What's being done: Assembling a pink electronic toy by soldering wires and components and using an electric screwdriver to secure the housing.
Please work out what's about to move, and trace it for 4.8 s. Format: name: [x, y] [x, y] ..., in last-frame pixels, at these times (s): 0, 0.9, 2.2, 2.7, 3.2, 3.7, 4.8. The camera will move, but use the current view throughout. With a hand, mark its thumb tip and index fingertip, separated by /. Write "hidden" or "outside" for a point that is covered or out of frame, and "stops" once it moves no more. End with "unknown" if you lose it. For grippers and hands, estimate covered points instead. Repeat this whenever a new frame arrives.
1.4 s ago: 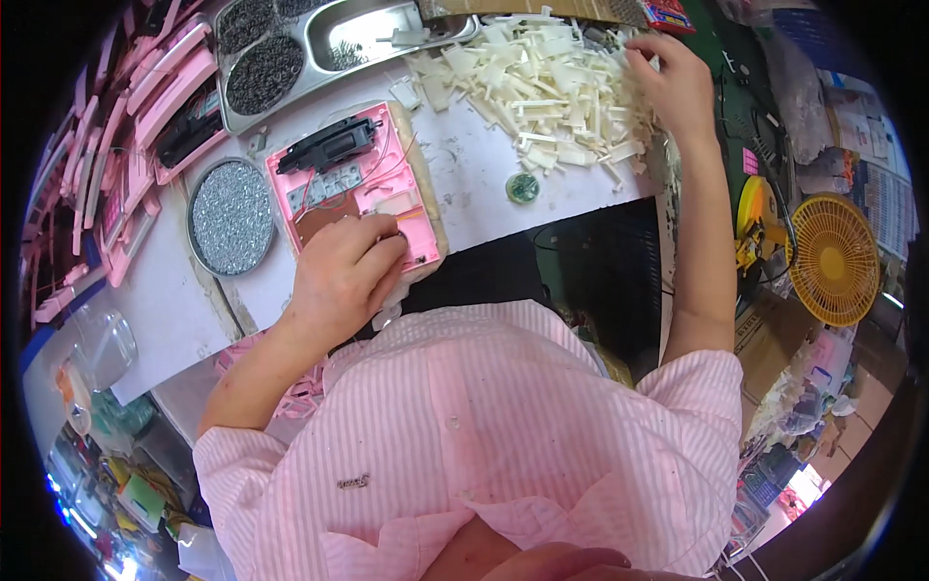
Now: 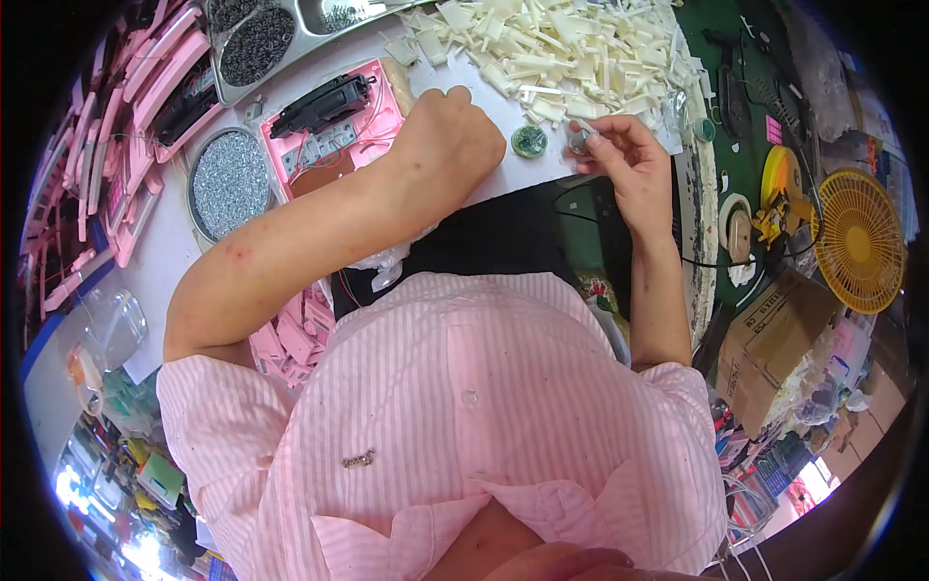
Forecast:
small silver motor: [579, 141] [601, 151] [518, 132] [510, 142] [451, 179] [446, 209] [501, 141]
small white plastic gear: hidden hidden hidden [433, 202] [443, 204] [456, 201] hidden
thin red wires: [376, 116] [376, 116] [376, 116] [376, 116] [376, 116] [376, 116] [404, 113]
left hand: [455, 157]/[460, 150] [399, 206]/[399, 192] [408, 219]/[413, 204] [424, 215]/[424, 194] [430, 214]/[412, 177] [413, 220]/[409, 200] [389, 136]/[377, 122]
right hand: [590, 138]/[586, 126] [603, 161]/[610, 145] [526, 143]/[514, 112] [513, 165]/[502, 115] [458, 203]/[437, 154] [441, 225]/[437, 168] [503, 157]/[500, 128]

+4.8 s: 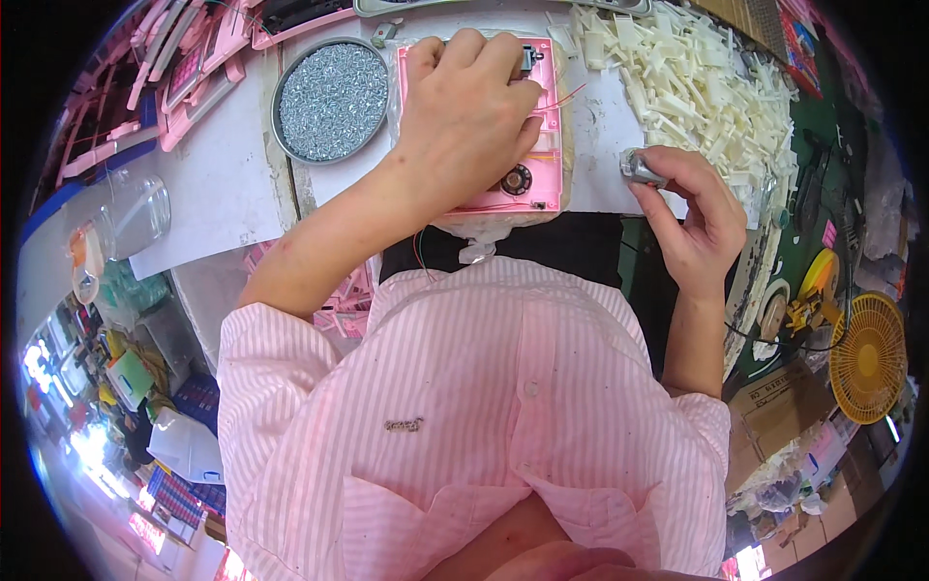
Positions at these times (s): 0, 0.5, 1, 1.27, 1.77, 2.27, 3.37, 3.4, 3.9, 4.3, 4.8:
small silver motor: [640, 168] [566, 112] [538, 99] hidden hidden hidden [536, 100] stops
black soldering iron: [848, 232] hidden hidden hidden hidden hidden [849, 267] [849, 266] [847, 263] [839, 305] [850, 255]
thin red wires: [557, 102] [443, 74] [477, 67] [496, 62] [531, 100] [541, 102] [503, 117] [503, 116] [496, 117] [486, 118] [496, 118]
left hand: [530, 115]/[525, 98] [453, 102]/[446, 91] [473, 92]/[462, 84] [488, 94]/[471, 83] [413, 108]/[398, 85] [520, 111]/[521, 113] [486, 100]/[486, 94] [487, 101]/[487, 94] [473, 108]/[471, 103] [465, 107]/[463, 102] [472, 105]/[473, 102]
right hand: [637, 183]/[649, 158] [575, 121]/[569, 93] [540, 107]/[547, 76] [501, 108]/[505, 88] [520, 115]/[520, 104] [571, 124]/[576, 105] [847, 272]/[846, 273] [848, 273]/[846, 273] [852, 265]/[846, 250] [845, 312]/[841, 293] [855, 249]/[842, 232]

